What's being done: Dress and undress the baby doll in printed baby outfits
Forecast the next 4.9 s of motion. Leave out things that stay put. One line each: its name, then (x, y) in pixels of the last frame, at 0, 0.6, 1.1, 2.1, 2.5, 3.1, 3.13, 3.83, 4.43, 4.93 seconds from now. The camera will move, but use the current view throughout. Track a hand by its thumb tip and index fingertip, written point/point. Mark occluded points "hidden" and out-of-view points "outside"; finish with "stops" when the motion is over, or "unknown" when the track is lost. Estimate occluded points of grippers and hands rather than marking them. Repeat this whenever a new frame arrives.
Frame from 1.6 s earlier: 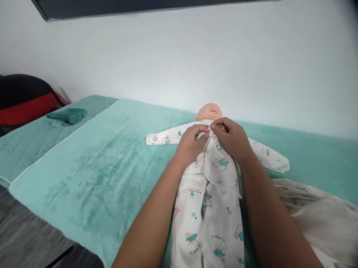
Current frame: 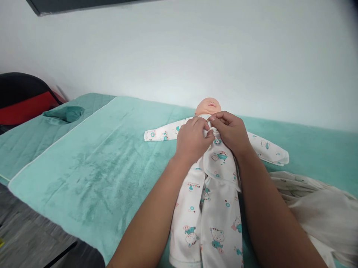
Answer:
white baby shirt with teal print: (214, 149) (212, 148) (210, 153) (203, 152) (206, 154) (207, 153) (207, 153) (175, 142) (241, 154) (177, 145)
left hand: (209, 132)/(209, 132) (209, 127)/(210, 131) (208, 148)/(212, 148) (210, 146)/(206, 149) (209, 154)/(205, 149) (212, 148)/(203, 145) (212, 146)/(202, 145) (161, 135)/(166, 128) (182, 126)/(182, 122) (173, 122)/(176, 118)
right hand: (212, 121)/(210, 122) (212, 120)/(210, 122) (213, 136)/(213, 144) (208, 133)/(208, 134) (209, 131)/(209, 132) (209, 132)/(208, 133) (210, 130)/(209, 133) (236, 137)/(241, 133) (249, 160)/(256, 155) (242, 143)/(244, 143)

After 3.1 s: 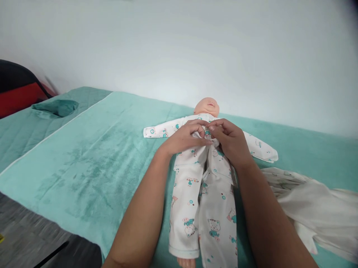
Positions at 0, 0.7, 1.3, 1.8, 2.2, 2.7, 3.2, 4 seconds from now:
baby doll: (206, 139) (206, 139) (206, 139) (206, 139) (206, 140) (205, 141) (217, 138) (223, 137)
white baby shirt with teal print: (206, 149) (175, 139) (236, 152) (177, 142) (177, 144) (176, 144) (180, 144) (186, 146)
left hand: (212, 143)/(202, 141) (160, 132)/(166, 126) (181, 124)/(181, 120) (172, 119)/(175, 116) (171, 118)/(172, 124) (168, 119)/(170, 124) (166, 117)/(168, 121) (164, 125)/(167, 126)
right hand: (210, 128)/(209, 131) (233, 135)/(237, 132) (243, 157)/(249, 153) (238, 141)/(240, 141) (185, 129)/(181, 122) (180, 131)/(177, 128) (193, 119)/(193, 114) (202, 114)/(202, 108)

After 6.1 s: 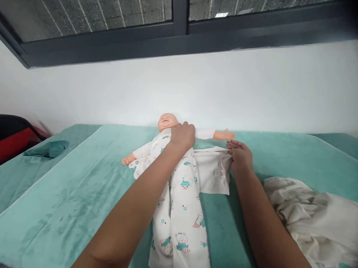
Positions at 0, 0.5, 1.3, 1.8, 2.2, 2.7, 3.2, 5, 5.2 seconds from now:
baby doll: (175, 149) (181, 160) stops
white baby shirt with teal print: (213, 168) (152, 171) stops
white baby pants with teal print: (179, 203) (177, 203) (178, 225) (180, 239) (184, 251) (180, 256) (184, 267) hidden hidden
left hand: (190, 136)/(191, 134) (172, 150)/(168, 144) (171, 183)/(166, 177) (169, 204)/(165, 194) (169, 221)/(165, 215) outside/(174, 236) outside/(180, 239) unknown
right hand: (230, 150)/(233, 143) (186, 153)/(187, 145) (197, 174)/(204, 179) (196, 196)/(207, 201) (199, 218)/(214, 227) outside/(203, 229) outside/(207, 260) unknown

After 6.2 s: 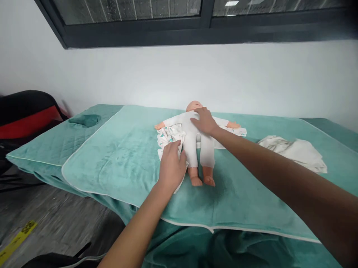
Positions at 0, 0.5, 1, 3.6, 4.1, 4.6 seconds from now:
baby doll: (197, 128) (196, 126) (158, 116) (148, 119) stops
cream baby shirt with faint print: (303, 154) (303, 154) (303, 154) (303, 154) (298, 155) (261, 155)
left hand: (181, 152)/(181, 142) (198, 133)/(194, 131) (153, 118)/(153, 119) unknown
right hand: (191, 120)/(193, 113) (193, 109)/(194, 111) (160, 99)/(163, 102) (241, 222)/(230, 218) (303, 154)/(303, 154) unknown

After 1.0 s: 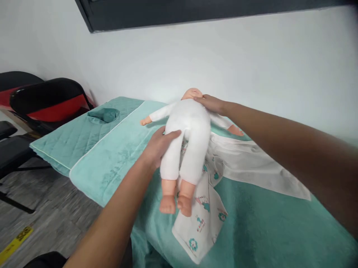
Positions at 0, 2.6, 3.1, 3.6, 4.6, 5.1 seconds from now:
baby doll: (189, 125) (174, 127) stops
cream baby shirt with faint print: outside outside outside outside (267, 221) outside
right hand: (193, 98)/(194, 102) outside outside unknown

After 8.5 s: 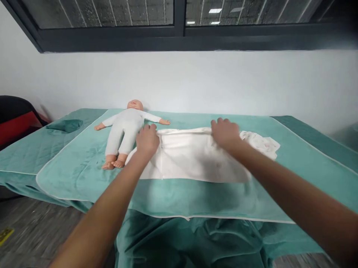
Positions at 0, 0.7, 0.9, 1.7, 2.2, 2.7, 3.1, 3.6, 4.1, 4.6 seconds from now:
baby doll: (128, 124) (128, 124) (128, 124) (128, 124) (128, 125) (159, 115) (187, 137) (187, 138) (184, 135) (186, 138)
cream baby shirt with faint print: (189, 155) (186, 142) (185, 141) (172, 143) (172, 143) (172, 143) (172, 143) (172, 143) (164, 144) (162, 141)
left hand: (154, 136)/(156, 131) (170, 133)/(172, 129) (175, 132)/(173, 129) (128, 136)/(124, 128) (126, 156)/(122, 149) (160, 162)/(155, 148) (195, 182)/(188, 168) (162, 151)/(166, 146) (148, 132)/(151, 133) (149, 126)/(150, 127)
right hand: (213, 134)/(212, 131) (196, 132)/(197, 125) (194, 130)/(195, 127) (155, 115)/(159, 115) (130, 110)/(134, 110) (162, 91)/(160, 96) (186, 116)/(191, 111) (167, 127)/(165, 121) (162, 127)/(163, 126) (163, 130)/(167, 130)

